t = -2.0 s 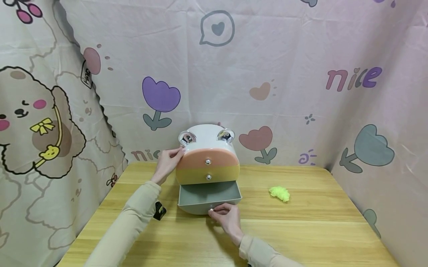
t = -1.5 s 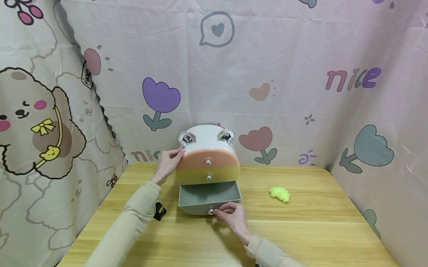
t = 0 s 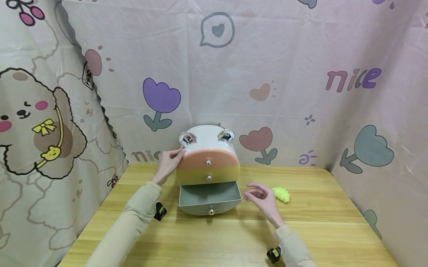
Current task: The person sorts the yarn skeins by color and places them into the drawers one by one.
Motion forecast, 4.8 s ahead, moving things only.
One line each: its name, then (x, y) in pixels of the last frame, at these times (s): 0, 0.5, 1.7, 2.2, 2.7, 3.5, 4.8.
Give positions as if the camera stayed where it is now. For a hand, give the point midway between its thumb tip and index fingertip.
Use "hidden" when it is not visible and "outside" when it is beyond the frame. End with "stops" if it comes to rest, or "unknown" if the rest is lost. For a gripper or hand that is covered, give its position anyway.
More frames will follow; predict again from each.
fluffy neon yellow-green yarn skein: (282, 194) (282, 194) (282, 194) (282, 194) (279, 192) (278, 193) (263, 181)
right hand: (243, 192) (258, 186) (281, 186) (280, 190) (276, 193) (276, 194) (261, 182)

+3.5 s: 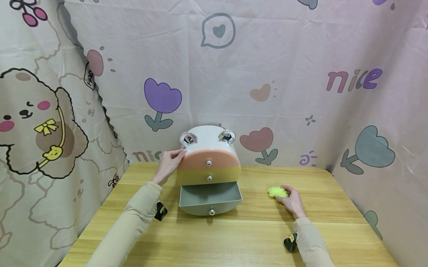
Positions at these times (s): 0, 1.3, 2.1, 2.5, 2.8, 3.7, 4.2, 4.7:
fluffy neon yellow-green yarn skein: (278, 193) (263, 182) (244, 182) (235, 183) (216, 198) stops
right hand: (277, 194) (261, 183) (241, 183) (231, 184) (229, 183) (227, 197) (220, 204) (215, 211)

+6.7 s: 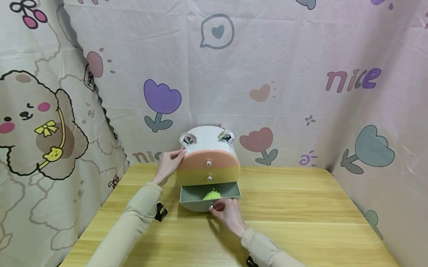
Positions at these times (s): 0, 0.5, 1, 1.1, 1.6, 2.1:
gray-green drawer with silver knob: (210, 199) (210, 195) (209, 193) (209, 192) (209, 190) hidden
right hand: (207, 211) (206, 205) (206, 200) (206, 199) (205, 195) unknown

